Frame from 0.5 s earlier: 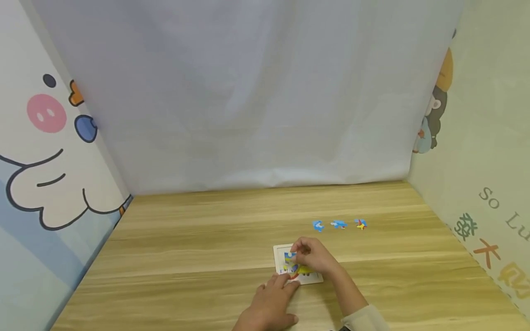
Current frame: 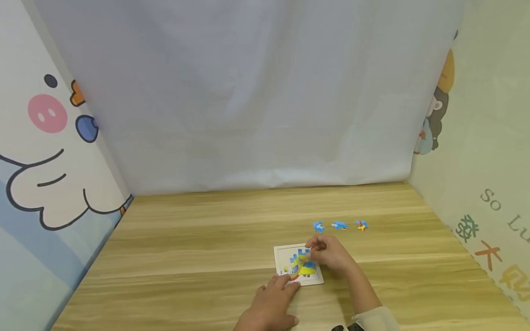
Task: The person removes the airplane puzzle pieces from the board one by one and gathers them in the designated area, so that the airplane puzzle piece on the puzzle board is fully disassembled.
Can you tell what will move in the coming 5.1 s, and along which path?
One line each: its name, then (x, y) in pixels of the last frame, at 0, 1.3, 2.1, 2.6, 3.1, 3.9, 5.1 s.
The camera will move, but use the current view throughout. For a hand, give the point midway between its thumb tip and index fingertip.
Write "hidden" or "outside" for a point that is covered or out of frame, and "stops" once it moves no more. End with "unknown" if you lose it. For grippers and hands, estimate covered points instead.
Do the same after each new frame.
blue and yellow airplane tail puzzle piece: (304, 255) (323, 242) stops
left hand: (294, 295) (293, 295) (292, 292) (295, 287) (308, 290) stops
right hand: (302, 247) (320, 234) (318, 235) (313, 238) (300, 243) (292, 253) (292, 246)

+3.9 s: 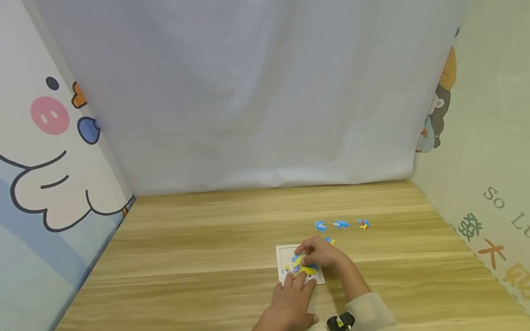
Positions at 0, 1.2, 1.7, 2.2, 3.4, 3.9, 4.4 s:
yellow and blue airplane body puzzle piece: (298, 260) (299, 256) (303, 253) (318, 250) (349, 240) stops
right hand: (294, 253) (294, 245) (297, 243) (313, 241) (342, 230) stops

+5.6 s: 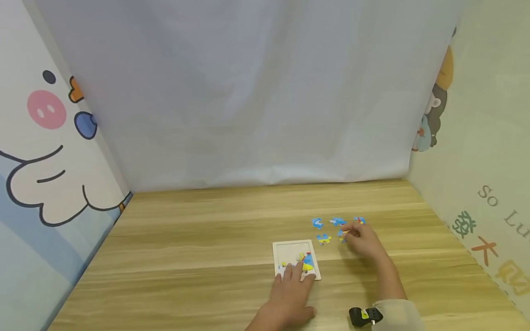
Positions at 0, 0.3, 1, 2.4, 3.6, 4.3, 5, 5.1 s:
blue, red and yellow airplane nose puzzle piece: (306, 257) (306, 257) (306, 257) (306, 259) (306, 258) (307, 256) (317, 252) (321, 252)
right hand: (336, 229) (326, 233) (311, 242) (304, 253) (305, 253) (305, 249) (314, 243) (316, 242)

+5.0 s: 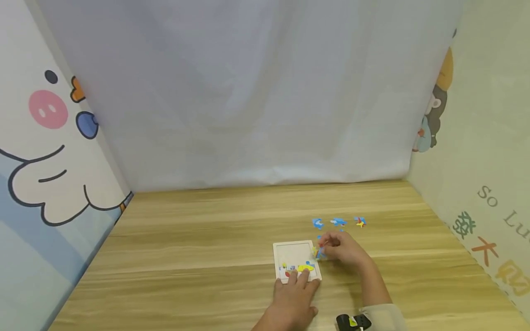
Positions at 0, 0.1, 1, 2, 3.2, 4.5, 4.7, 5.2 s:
blue, red and yellow airplane nose puzzle piece: (318, 252) (322, 252) (348, 247) (366, 236) stops
right hand: (314, 243) (317, 242) (342, 236) (360, 226) (360, 228) (307, 236) (298, 239) (286, 251)

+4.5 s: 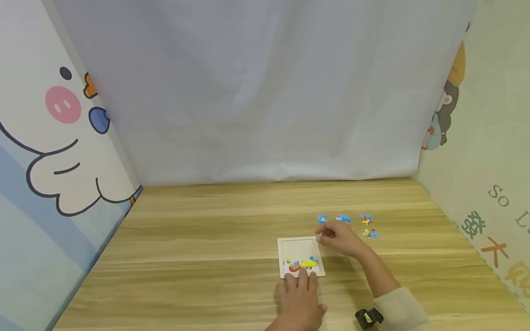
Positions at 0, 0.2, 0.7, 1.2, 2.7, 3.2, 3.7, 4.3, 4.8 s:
white corner puzzle piece with red and yellow print: (289, 267) (289, 267) (289, 267) (290, 266) (292, 257) (304, 254) (319, 254) (327, 255) (334, 254)
right hand: (311, 232) (302, 235) (291, 247) (288, 255) (288, 247) (299, 243) (315, 243) (322, 244) (328, 243)

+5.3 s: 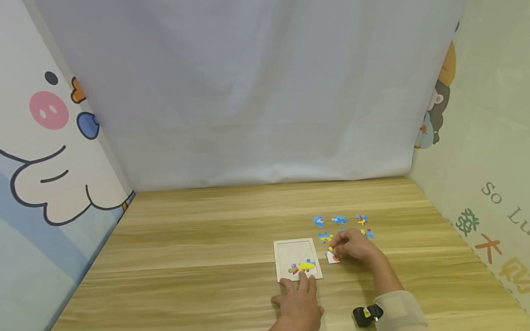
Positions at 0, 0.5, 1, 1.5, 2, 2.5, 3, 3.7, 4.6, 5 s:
right hand: (325, 245) (325, 244) (324, 243) (323, 242) (322, 242) (316, 239) (310, 235) (291, 250) (290, 262) (290, 261)

